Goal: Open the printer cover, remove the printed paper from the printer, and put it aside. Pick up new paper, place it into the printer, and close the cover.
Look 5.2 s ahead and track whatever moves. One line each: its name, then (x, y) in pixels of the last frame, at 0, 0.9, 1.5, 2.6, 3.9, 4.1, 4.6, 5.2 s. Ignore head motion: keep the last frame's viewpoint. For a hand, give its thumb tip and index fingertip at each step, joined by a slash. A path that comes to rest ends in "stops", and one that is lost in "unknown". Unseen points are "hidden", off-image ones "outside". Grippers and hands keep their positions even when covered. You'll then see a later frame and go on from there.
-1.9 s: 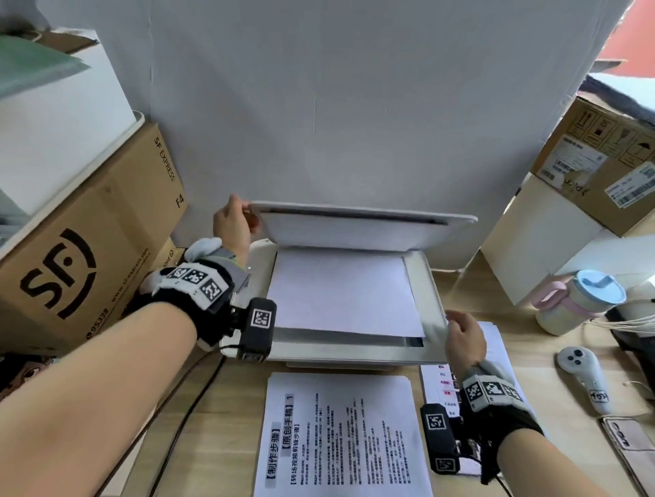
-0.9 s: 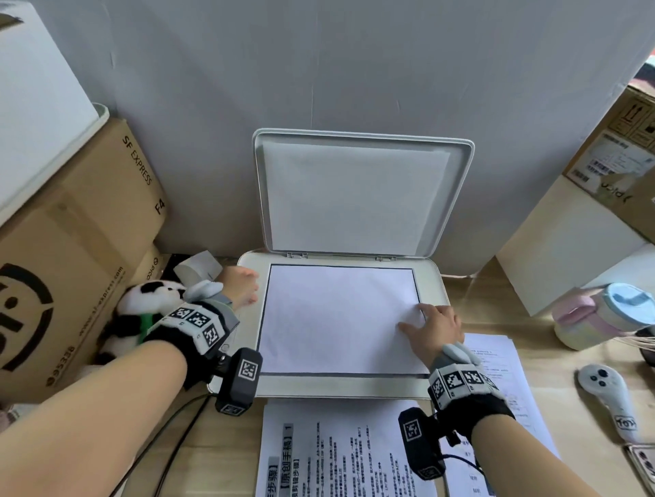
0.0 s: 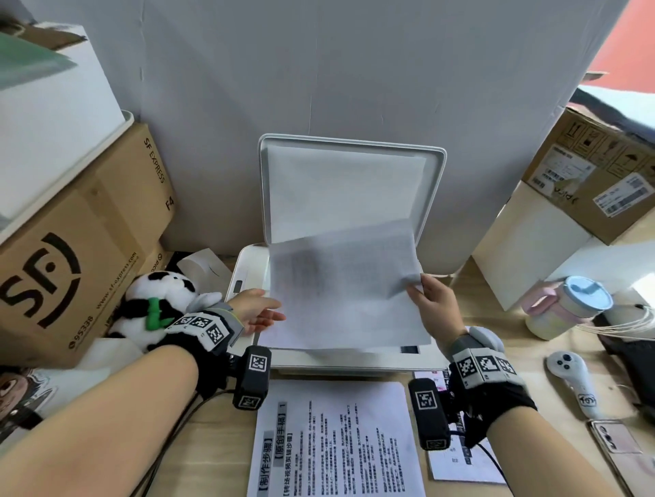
sheet printed with rows of numbers: (345, 289) (342, 341) (372, 344) (480, 405) (474, 401) stops
text sheet with bold headings: (337, 443) (337, 443) (337, 443) (337, 443) (337, 443) (337, 443) (337, 445) (361, 443)
left hand: (278, 303)/(267, 291) (271, 336)/(271, 301) (293, 304)/(300, 303) (284, 397)/(291, 404) (259, 416)/(262, 420) (254, 426)/(259, 429) (270, 424)/(259, 415) (264, 423)/(254, 404)
right hand: (409, 289)/(402, 280) (430, 345)/(420, 337) (442, 378)/(446, 388) (486, 464)/(479, 461) (415, 430)/(415, 442) (410, 431)/(410, 447) (411, 427)/(411, 425) (447, 429)/(435, 428)

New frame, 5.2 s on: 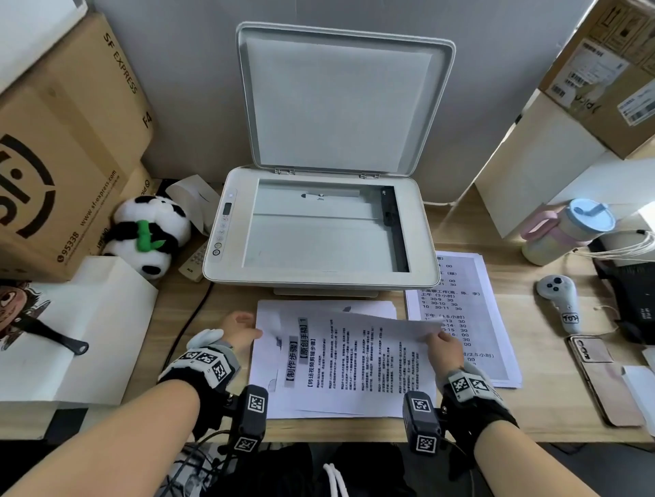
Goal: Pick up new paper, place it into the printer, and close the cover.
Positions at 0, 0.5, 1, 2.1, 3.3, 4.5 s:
white HP printer cover: (340, 101) (340, 101) (340, 101) (340, 101) (340, 101) (335, 207)
text sheet with bold headings: (353, 357) (365, 305) (341, 168) (328, 230) (328, 228) (328, 262)
left hand: (260, 335)/(251, 319) (285, 275)/(284, 284) (220, 143)/(248, 144) (281, 243)/(275, 221) (280, 207)/(266, 181) (221, 195)/(230, 199)
right hand: (432, 340)/(422, 340) (450, 279)/(442, 280) (456, 165)/(435, 169) (369, 253)/(379, 228) (379, 226)/(390, 211) (449, 220)/(437, 226)

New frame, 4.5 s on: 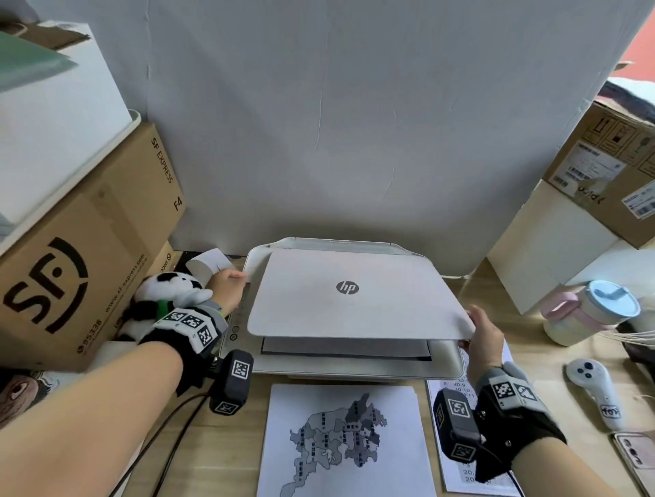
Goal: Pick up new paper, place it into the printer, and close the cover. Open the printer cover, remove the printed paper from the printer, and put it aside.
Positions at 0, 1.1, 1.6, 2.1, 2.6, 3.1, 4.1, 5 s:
white HP printer cover: (354, 292) (349, 307) (349, 307) (349, 307) (349, 307) (349, 307) (349, 307) (352, 291)
left hand: (241, 278)/(250, 282) (231, 310)/(237, 311) (224, 345)/(219, 331) (226, 361)/(216, 336) (226, 359)/(217, 335) (225, 358)/(217, 337) (230, 354)/(219, 333) (252, 291)/(249, 298)
right hand: (470, 308)/(458, 313) (461, 355)/(452, 343) (461, 361)/(457, 348) (462, 363)/(457, 347) (463, 363)/(456, 347) (462, 363)/(458, 347) (462, 366)/(456, 346) (466, 362)/(461, 350)

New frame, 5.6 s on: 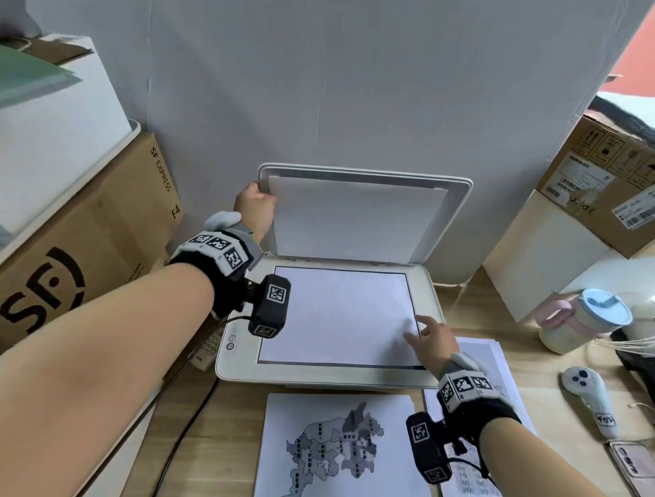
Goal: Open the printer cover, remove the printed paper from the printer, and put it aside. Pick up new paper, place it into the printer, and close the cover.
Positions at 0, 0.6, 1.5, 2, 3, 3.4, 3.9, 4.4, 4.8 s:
text sheet with bold headings: (340, 317) (343, 316) (357, 303) (359, 343) (522, 368) (495, 425) (484, 422) stops
left hand: (266, 201)/(277, 195) (259, 243)/(257, 227) (272, 300)/(273, 298) (279, 315)/(288, 311) (326, 407)/(326, 432) (285, 414)/(288, 418) (275, 416)/(271, 417) (263, 432)/(255, 437) (267, 428)/(259, 432)
right hand: (408, 331)/(415, 317) (402, 338)/(413, 341) (433, 331)/(432, 328) (448, 348)/(445, 334) (521, 442)/(520, 447) (498, 492)/(500, 496) (465, 472)/(462, 489) (413, 446)/(416, 450) (412, 441)/(413, 447)

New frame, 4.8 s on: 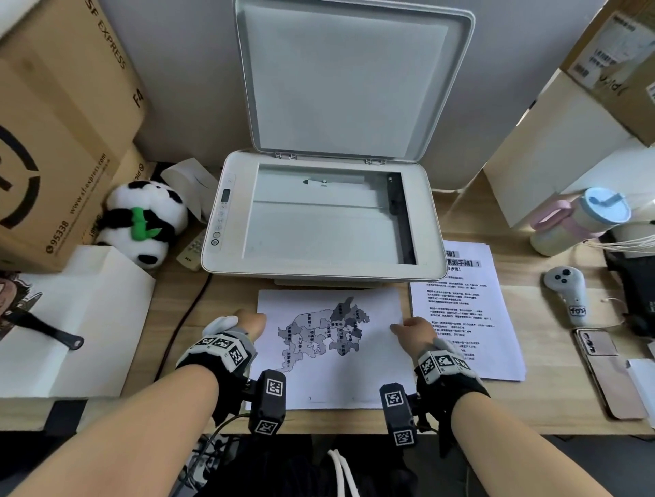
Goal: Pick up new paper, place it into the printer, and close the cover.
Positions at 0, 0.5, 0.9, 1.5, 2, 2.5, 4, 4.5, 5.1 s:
white HP printer cover: (347, 81) (347, 81) (347, 81) (347, 81) (347, 81) (347, 81) (347, 81) (349, 91) (339, 203)
sheet printed with a map: (332, 346) (353, 332) (360, 253) (328, 214) stops
left hand: (260, 319)/(254, 323) (285, 318)/(278, 319) (283, 226)/(260, 234) (246, 221)/(254, 213) (263, 229)/(262, 207) (276, 226)/(266, 203) (259, 143)/(237, 116) (225, 98)/(234, 88) (219, 189)/(222, 190)
right hand: (395, 327)/(396, 333) (423, 326)/(416, 321) (449, 246)/(442, 247) (412, 227)/(407, 217) (404, 237)/(407, 221) (398, 229)/(403, 213) (414, 213)/(418, 202) (439, 212)/(433, 204) (450, 217)/(441, 224)

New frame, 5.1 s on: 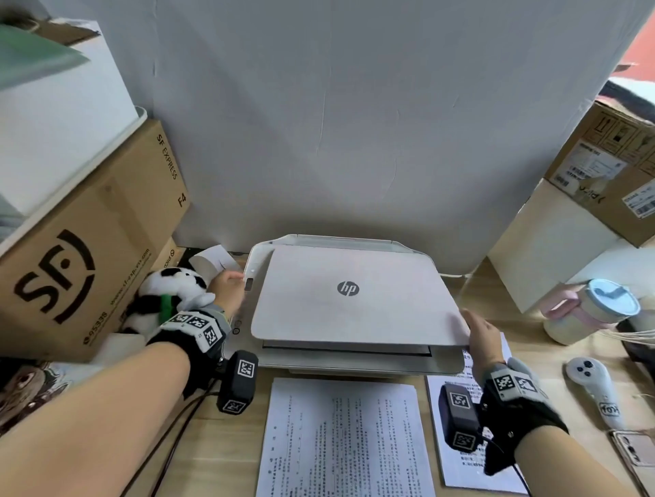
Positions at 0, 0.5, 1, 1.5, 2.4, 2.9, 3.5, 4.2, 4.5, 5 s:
left hand: (244, 280)/(246, 279) (244, 299)/(244, 305) (235, 313)/(235, 314) (235, 347)/(217, 329) (232, 349)/(218, 331) (233, 349)/(219, 330) (233, 350)/(219, 331) (232, 351)/(220, 331) (232, 350)/(220, 328) (258, 314)/(259, 324)
right hand: (461, 310)/(453, 316) (462, 327)/(460, 324) (459, 352)/(453, 339) (461, 356)/(456, 344) stops

